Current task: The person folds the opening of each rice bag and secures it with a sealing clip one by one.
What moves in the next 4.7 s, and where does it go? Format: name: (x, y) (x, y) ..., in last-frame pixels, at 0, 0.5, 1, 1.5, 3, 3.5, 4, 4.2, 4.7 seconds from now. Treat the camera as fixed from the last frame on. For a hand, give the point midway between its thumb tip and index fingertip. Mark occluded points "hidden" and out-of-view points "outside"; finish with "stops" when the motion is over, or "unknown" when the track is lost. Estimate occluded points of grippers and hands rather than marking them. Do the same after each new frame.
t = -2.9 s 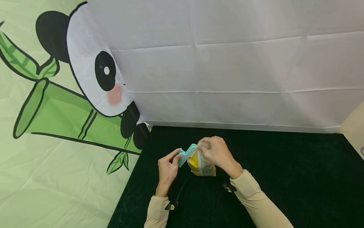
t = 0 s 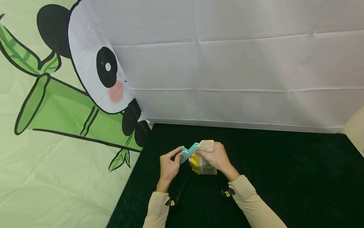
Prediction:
right hand: (194, 149) (195, 146) (196, 145) (196, 146) (205, 159) stops

